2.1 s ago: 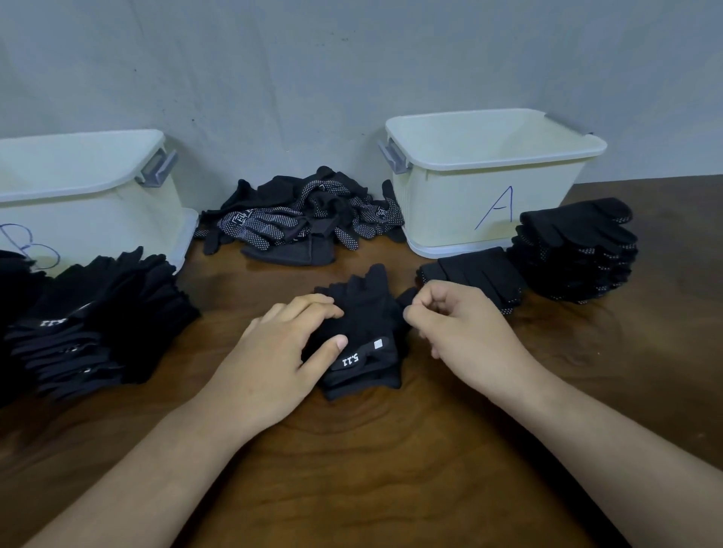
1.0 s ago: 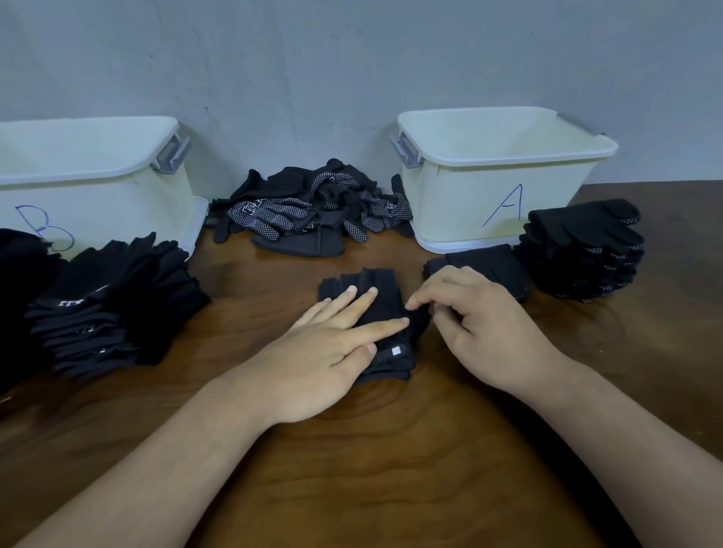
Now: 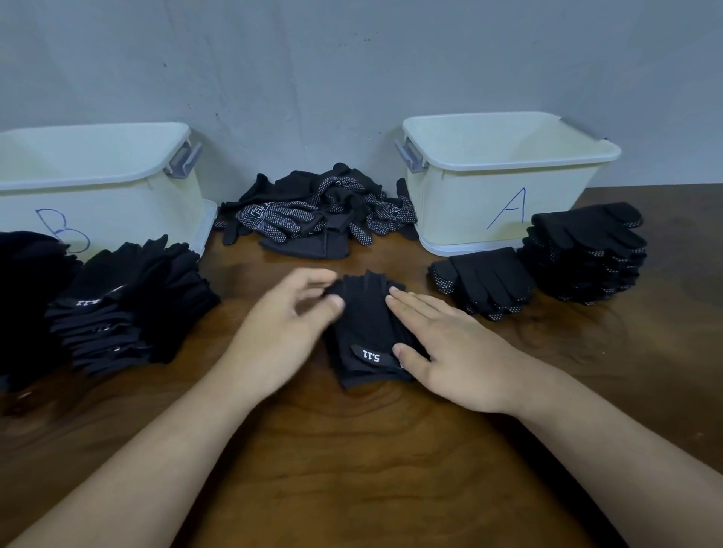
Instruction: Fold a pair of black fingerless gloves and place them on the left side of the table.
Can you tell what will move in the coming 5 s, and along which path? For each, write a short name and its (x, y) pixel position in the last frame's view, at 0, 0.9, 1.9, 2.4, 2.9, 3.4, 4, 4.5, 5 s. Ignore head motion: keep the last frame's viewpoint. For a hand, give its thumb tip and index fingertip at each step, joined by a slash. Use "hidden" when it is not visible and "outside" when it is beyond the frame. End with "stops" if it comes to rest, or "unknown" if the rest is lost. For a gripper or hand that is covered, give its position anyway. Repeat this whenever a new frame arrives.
pair of black fingerless gloves: (368, 328) (366, 321) (356, 288) (356, 276) (369, 284) (330, 276) (108, 229) (131, 256) (134, 252)
left hand: (340, 299)/(340, 279) (370, 318)/(378, 274) (358, 319)/(346, 246) (354, 311)/(337, 234) (369, 324)/(353, 243) (318, 312)/(283, 219) (23, 226)/outside (44, 281)/(81, 251) (53, 284)/(107, 252)
right hand: (393, 341)/(388, 288) (394, 341)/(390, 282) (432, 287)/(438, 285) (445, 268)/(448, 222) (408, 301)/(403, 259) (359, 287)/(357, 223) (89, 248)/(133, 196) (101, 264)/(157, 231) (204, 250)/(205, 234)

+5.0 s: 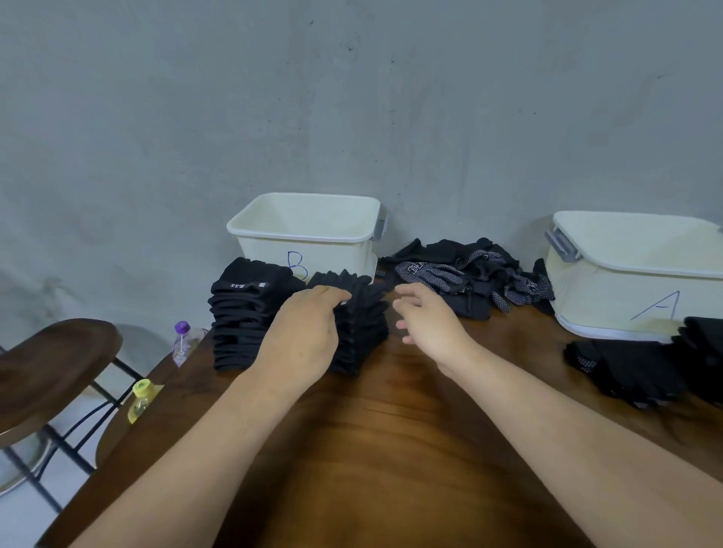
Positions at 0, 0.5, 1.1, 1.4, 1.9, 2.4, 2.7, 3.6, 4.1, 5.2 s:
black fingerless glove: (465, 306) (465, 306) (463, 300) (465, 317) (466, 347) (476, 360) (477, 360) (489, 362) (504, 363) (514, 376)
black fingerless glove with white logo: hidden hidden hidden hidden hidden hidden (456, 251) (485, 239) (502, 248) (511, 306)
black dotted full-finger glove: hidden hidden (481, 287) (466, 298) (468, 311) (476, 300) (420, 213) (408, 263) stops
left hand: (320, 308)/(345, 291) (412, 314)/(437, 298) (462, 326)/(466, 302) (466, 327)/(466, 324) (458, 342)/(445, 346) (467, 354)/(496, 342) (478, 361)/(511, 348) (488, 365)/(515, 347) (493, 326)/(491, 327) (530, 262)/(517, 273)
right hand: (400, 299)/(396, 286) (482, 315)/(472, 298) (492, 330)/(481, 309) (497, 328)/(485, 305) (492, 326)/(485, 299) (484, 279)/(483, 287) (493, 257)/(472, 234) (511, 207)/(516, 216) (531, 209)/(521, 222) (528, 276)/(539, 302)

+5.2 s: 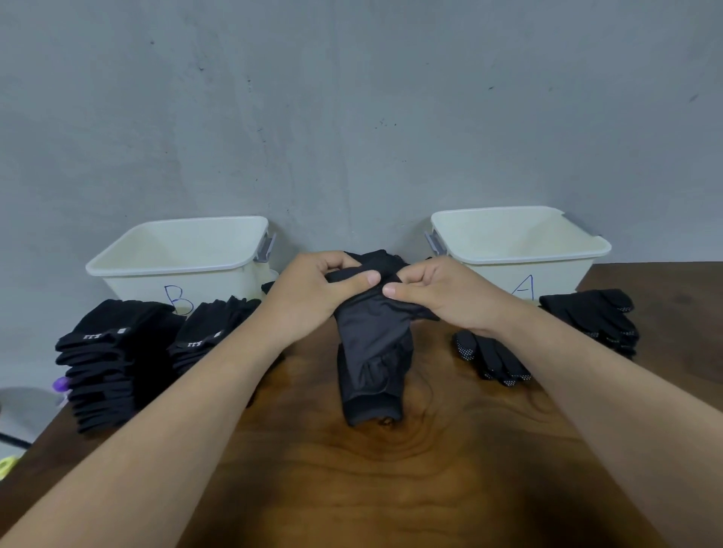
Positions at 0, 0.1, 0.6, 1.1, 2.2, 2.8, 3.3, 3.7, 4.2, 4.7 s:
black fingerless glove: (374, 390) (374, 390) (374, 390) (379, 378) (379, 403) (380, 398) (378, 391) (384, 389) (386, 387) (388, 382)
black fingerless glove with white logo: (373, 316) (371, 312) (391, 288) (377, 296) (379, 370) (381, 372) (381, 370) (384, 370) stops
left hand: (378, 274)/(372, 284) (374, 274)/(373, 276) (358, 337)/(365, 332) (398, 391)/(413, 368) (362, 377)/(378, 364) (371, 377)/(379, 360) (344, 373)/(349, 340) (349, 373)/(358, 337) (357, 356)/(364, 340) (392, 388)/(404, 361)
right hand: (382, 287)/(402, 307) (381, 293)/(391, 300) (396, 269)/(392, 257) (385, 286)/(382, 276) (388, 389)/(373, 362) (437, 372)/(417, 363) (401, 399)/(384, 386) (408, 397)/(392, 389) (407, 413)/(390, 392) (432, 378)/(417, 361)

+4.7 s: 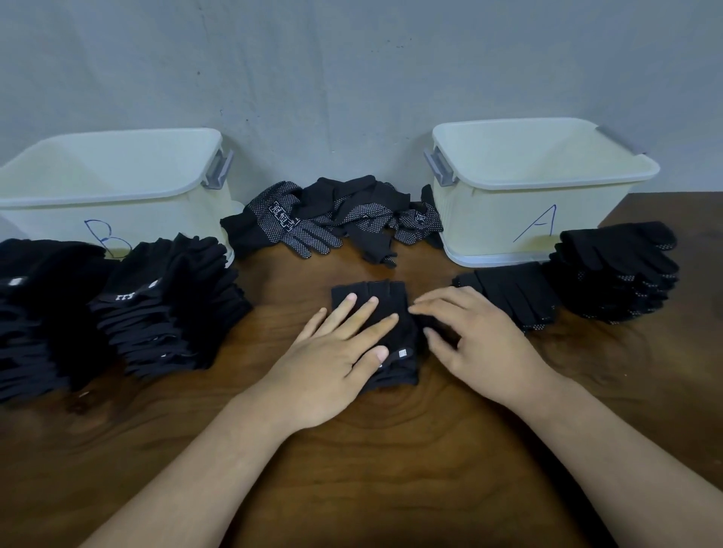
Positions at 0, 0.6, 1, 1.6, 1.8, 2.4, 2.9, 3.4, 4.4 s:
black fingerless glove: (378, 345) (380, 344) (381, 343) (383, 344) (384, 344) (383, 344) (359, 297) (244, 281) (152, 260)
black fingerless glove with white logo: (377, 325) (379, 326) (380, 327) (381, 329) (383, 328) (383, 330) (358, 283) (240, 264) (149, 248)
left hand: (383, 344)/(397, 311) (390, 352)/(410, 324) (391, 355)/(406, 319) (393, 365)/(412, 333) (389, 365)/(402, 329) (391, 373)/(399, 320) (344, 316)/(336, 256) (222, 293)/(187, 213) (81, 238)/(90, 235)
right hand: (429, 330)/(413, 311) (441, 325)/(419, 312) (441, 336)/(432, 335) (419, 330)/(406, 291) (420, 331)/(407, 293) (397, 314)/(413, 323) (383, 263)/(404, 261) (263, 286)/(249, 229) (148, 247)/(165, 221)

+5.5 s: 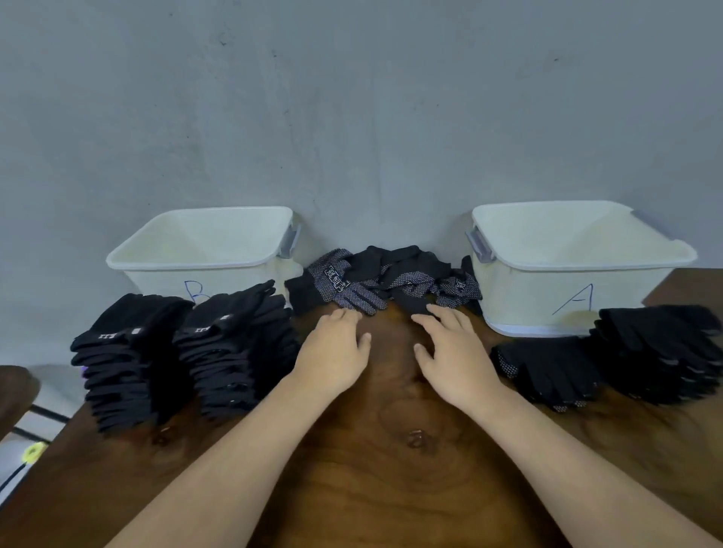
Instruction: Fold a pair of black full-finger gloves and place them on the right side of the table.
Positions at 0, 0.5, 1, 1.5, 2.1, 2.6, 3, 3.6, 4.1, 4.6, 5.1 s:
black dotted full-finger glove: (327, 276) (352, 309) (370, 326) (364, 399) (387, 447) (382, 429) (388, 433) (393, 438) (404, 434) stops
black dotted full-finger glove: (357, 295) (388, 318) (400, 318) (391, 328) (399, 338) (399, 338) (389, 331) (378, 283) (413, 292) (319, 265) (320, 271)
left hand: (368, 329)/(359, 310) (404, 352)/(407, 340) (361, 347)/(357, 314) (338, 400)/(341, 389) (378, 410)/(395, 396) (356, 414)/(367, 403) (381, 427)/(379, 414) (417, 447)/(410, 388) (407, 396)/(404, 367) (379, 381)/(378, 358) (365, 377)/(374, 367)
right hand: (417, 342)/(414, 314) (425, 333)/(426, 307) (404, 351)/(395, 329) (414, 352)/(405, 338) (397, 421)/(391, 392) (418, 366)/(410, 351) (385, 334)/(371, 314) (378, 245)/(380, 254) (397, 243)/(396, 252) (350, 270)/(342, 254) (331, 280)/(349, 282)

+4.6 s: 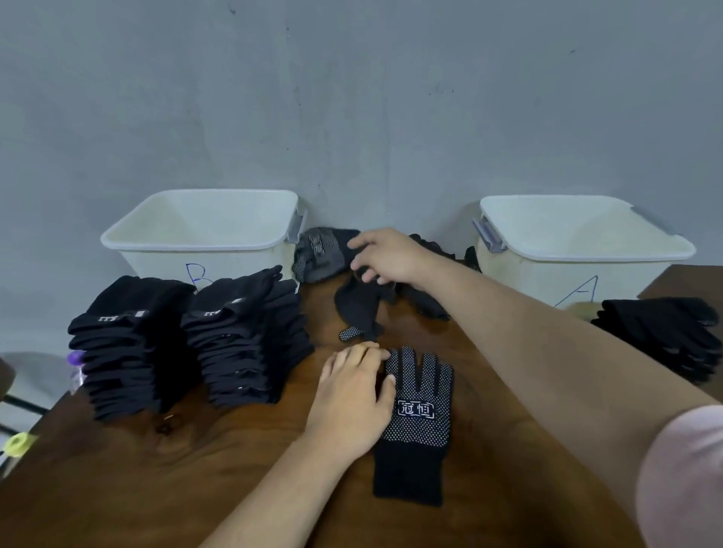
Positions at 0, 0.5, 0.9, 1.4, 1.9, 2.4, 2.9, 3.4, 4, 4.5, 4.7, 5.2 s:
black dotted full-finger glove: (415, 418) (413, 420) (412, 422) (412, 422) (412, 422) (426, 415) (430, 412) (429, 433) (429, 433) (430, 432) stops
black dotted full-finger glove: (359, 303) (363, 298) (398, 275) (425, 325) (448, 315) (425, 292) (428, 325) (425, 393) (431, 397) stops
left hand: (391, 368)/(388, 346) (378, 364)/(386, 355) (368, 302)/(349, 282) (404, 260)/(402, 300) (364, 274)/(360, 321) (431, 439)/(433, 382) (434, 426)/(428, 377) (395, 425)/(377, 392) (397, 429)/(384, 378) (415, 428)/(406, 437) (426, 448)/(407, 435) (423, 460)/(430, 436)
right hand: (359, 257)/(350, 241) (342, 266)/(359, 269) (404, 239)/(398, 208) (421, 269)/(407, 263) (453, 252)/(443, 251) (438, 252)/(426, 246) (441, 286)/(428, 278) (437, 423)/(425, 408) (431, 440)/(410, 416) (437, 424)/(420, 411) (427, 450)/(416, 424) (428, 415)/(411, 392)

